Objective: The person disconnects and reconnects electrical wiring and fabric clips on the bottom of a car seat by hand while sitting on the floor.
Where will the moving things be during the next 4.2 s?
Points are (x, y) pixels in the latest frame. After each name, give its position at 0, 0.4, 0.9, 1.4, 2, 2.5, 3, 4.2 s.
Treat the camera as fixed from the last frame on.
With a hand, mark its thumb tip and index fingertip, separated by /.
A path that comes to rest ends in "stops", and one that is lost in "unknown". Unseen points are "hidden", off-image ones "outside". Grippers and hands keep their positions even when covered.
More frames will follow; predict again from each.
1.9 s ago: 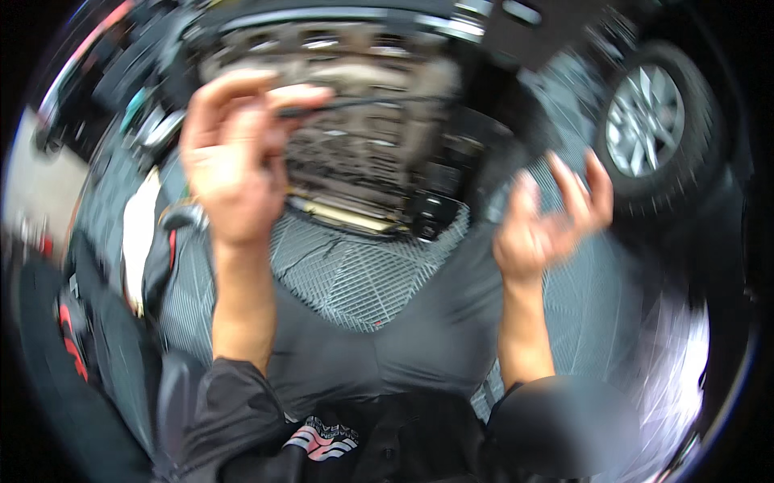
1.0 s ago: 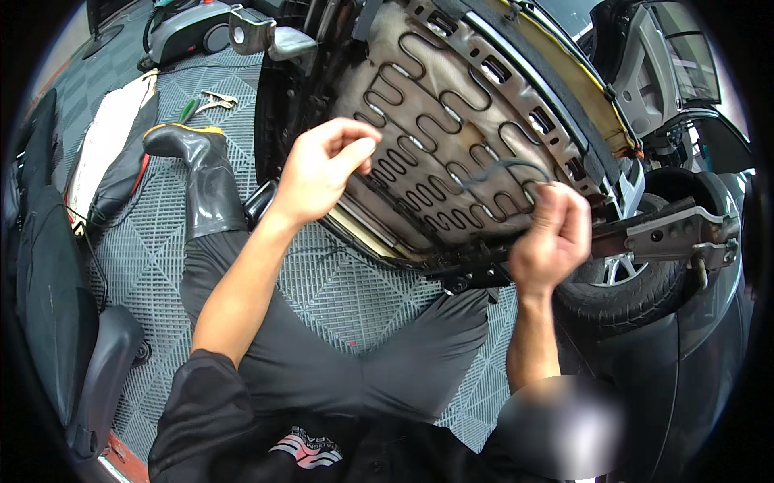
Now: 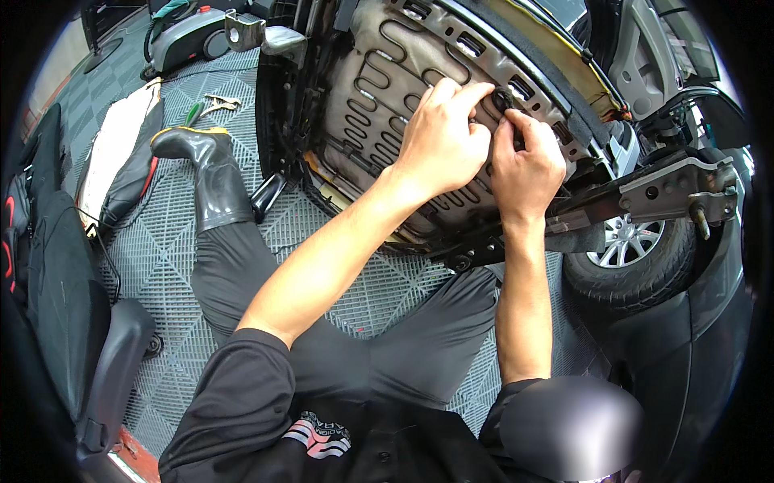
black drawstring cord: (504, 104) (499, 127) (499, 122) (504, 132) (473, 126) (455, 121) (477, 133) (469, 119)
left hand: (474, 123)/(482, 87) (487, 109)/(494, 94) (491, 114)/(482, 115) (480, 121)/(474, 118) (451, 140)/(455, 126) (409, 106)/(409, 95) (419, 125)/(419, 106) (500, 143)/(500, 89)
right hand: (506, 121)/(510, 112) (488, 136)/(495, 114) (496, 138)/(487, 111) (558, 171)/(569, 138) (472, 143)/(481, 126) (488, 142)/(487, 124) (500, 139)/(495, 122) (478, 128)/(472, 148)

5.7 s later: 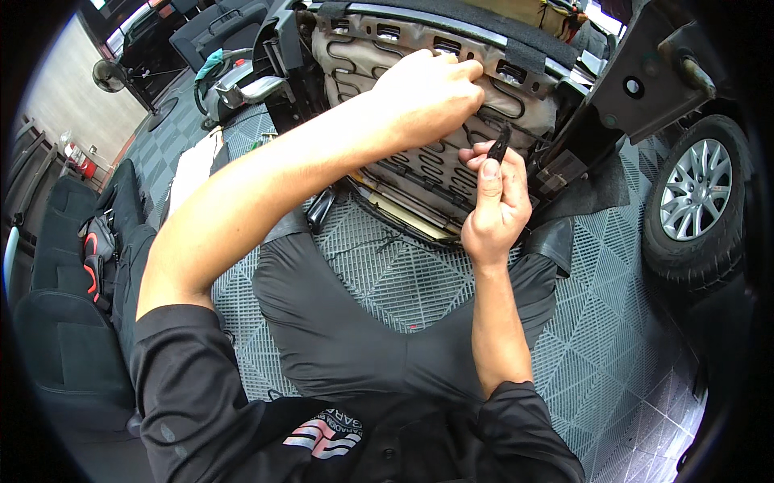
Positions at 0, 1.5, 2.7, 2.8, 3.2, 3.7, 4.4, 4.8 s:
black drawstring cord: (499, 144) (462, 65) (458, 107) (459, 108) (455, 103) (476, 101) (448, 140) (533, 144)
left hand: (458, 109)/(464, 96) (462, 106)/(469, 91) (452, 106)/(455, 91) (452, 106)/(456, 92) (450, 111)/(466, 89) (449, 115)/(456, 96) (432, 139)/(450, 128) (513, 148)/(527, 129)
right hand: (485, 163)/(473, 156) (485, 60)/(489, 53) (454, 117)/(462, 112) (455, 116)/(463, 112) (456, 127)/(459, 118) (471, 135)/(490, 107) (440, 153)/(445, 151) (411, 167)/(419, 164)

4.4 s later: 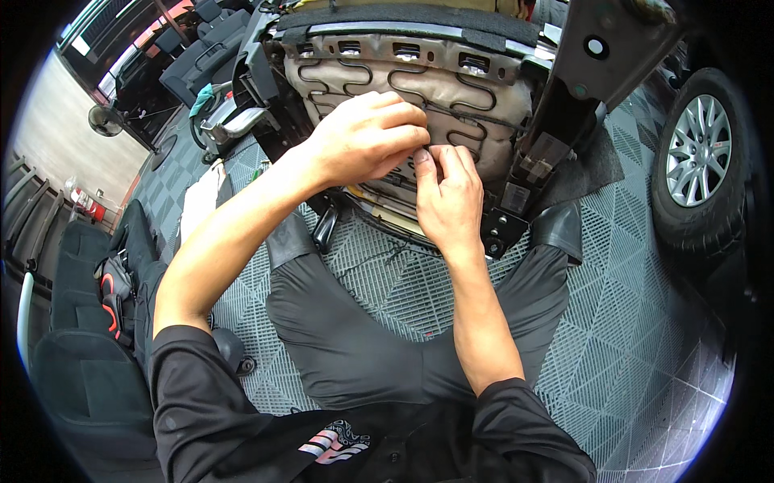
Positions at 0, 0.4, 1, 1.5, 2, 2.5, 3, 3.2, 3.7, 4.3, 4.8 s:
black drawstring cord: (428, 144) (514, 133) hidden hidden hidden (432, 133) (447, 123) (465, 135) (452, 133) (447, 122) (446, 111)
left hand: (412, 145)/(426, 131) (494, 141)/(505, 119) (574, 14)/outside unknown
right hand: (422, 158)/(428, 155) (394, 177)/(402, 173) (362, 117)/(370, 132) (332, 134)/(357, 132) (365, 163)/(376, 168) (457, 161)/(448, 190) (491, 149)/(479, 178) (489, 169)/(470, 186) (436, 175)/(469, 158) (445, 137)/(448, 131) (447, 117)/(446, 117)

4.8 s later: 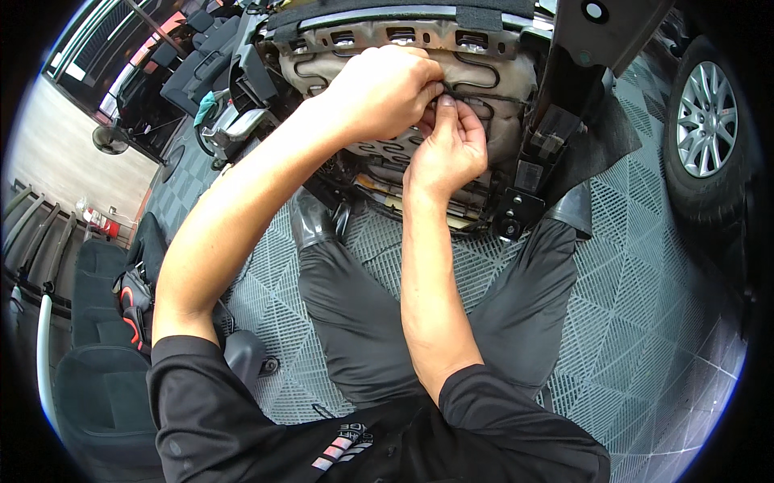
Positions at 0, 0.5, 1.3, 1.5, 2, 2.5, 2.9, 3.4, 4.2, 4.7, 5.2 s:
black drawstring cord: (447, 93) (444, 90) (449, 89) (445, 87) (452, 95) (454, 100) (460, 100) (436, 93) (456, 101) (451, 99) (465, 87)
left hand: (436, 89)/(432, 78) (434, 85)/(428, 75) (434, 90)/(430, 77) (431, 90)/(427, 76) (431, 96)/(431, 81) (432, 96)/(431, 90) (428, 92)/(429, 86) (417, 82)/(406, 72) (422, 104)/(412, 98) (426, 102)/(416, 92) (441, 95)/(446, 81)
right hand: (449, 99)/(449, 99) (424, 108)/(431, 85) (417, 130)/(438, 87) (421, 127)/(433, 84) (435, 121)/(438, 92) (434, 108)/(442, 102) (437, 101)/(437, 105) (407, 95)/(409, 108) (467, 110)/(483, 93) (472, 107)/(477, 92) (485, 103)/(495, 91)

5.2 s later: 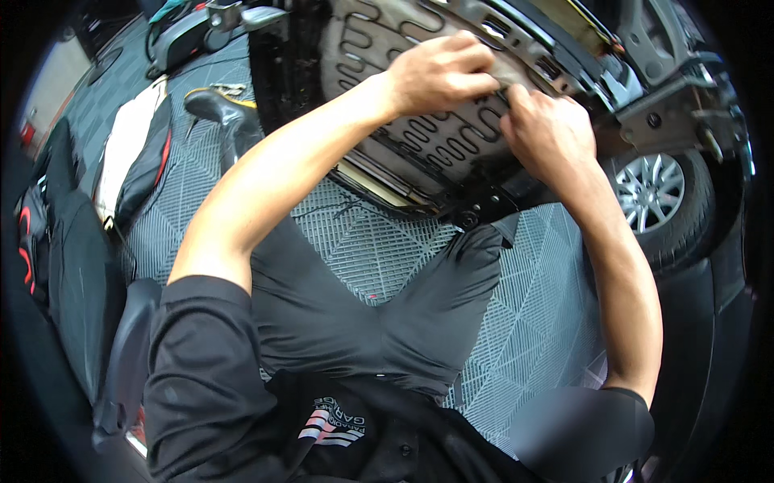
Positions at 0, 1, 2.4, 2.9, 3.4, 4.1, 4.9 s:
black drawstring cord: (503, 94) (479, 91) stops
black drawstring cord: hidden hidden (250, 83) (297, 65) (292, 80) (278, 46) (296, 72)
left hand: (476, 88)/(492, 81) (351, 105)/(347, 85) (242, 74)/(210, 53) (303, 38)/(241, 23) (299, 42)/(246, 31) (294, 41)/(273, 40) (287, 35)/(265, 33)
right hand: (511, 115)/(525, 110) (485, 209)/(501, 213) (246, 97)/(257, 109) (295, 72)/(290, 103) (303, 90)/(299, 122) (248, 61)/(254, 91) (254, 90)/(264, 127)

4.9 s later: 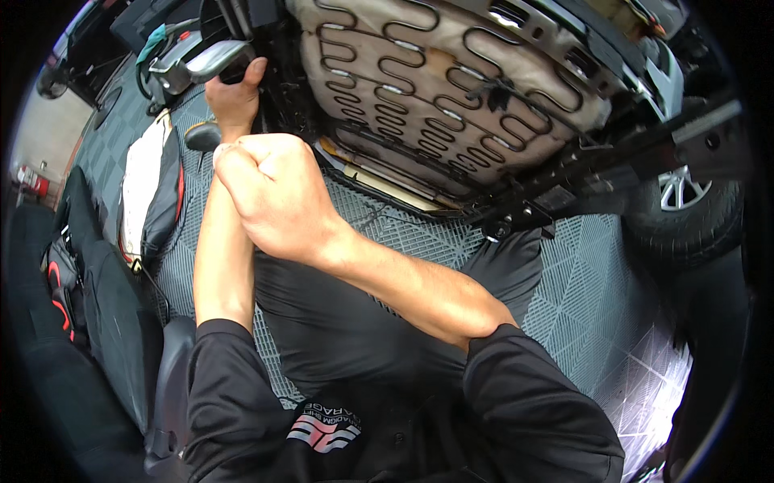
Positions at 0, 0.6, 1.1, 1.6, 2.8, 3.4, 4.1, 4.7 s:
black drawstring cord: (266, 121) (283, 158) (287, 160) (295, 158) (326, 133) (366, 197) (377, 208) (377, 208)
left hand: (265, 58)/(242, 60) (250, 69)/(219, 68) (357, 161)/(363, 163) (382, 194)/(374, 186) (337, 175)/(332, 176) (349, 183)/(341, 185) (363, 192)/(359, 182) (359, 205)/(359, 193)
right hand: (223, 157)/(248, 191) (244, 195)/(263, 226) (260, 220)/(286, 245) (259, 226)/(281, 241) (375, 124)/(361, 125) (391, 219)/(394, 199) (391, 239)/(398, 217) (384, 243)/(398, 221)

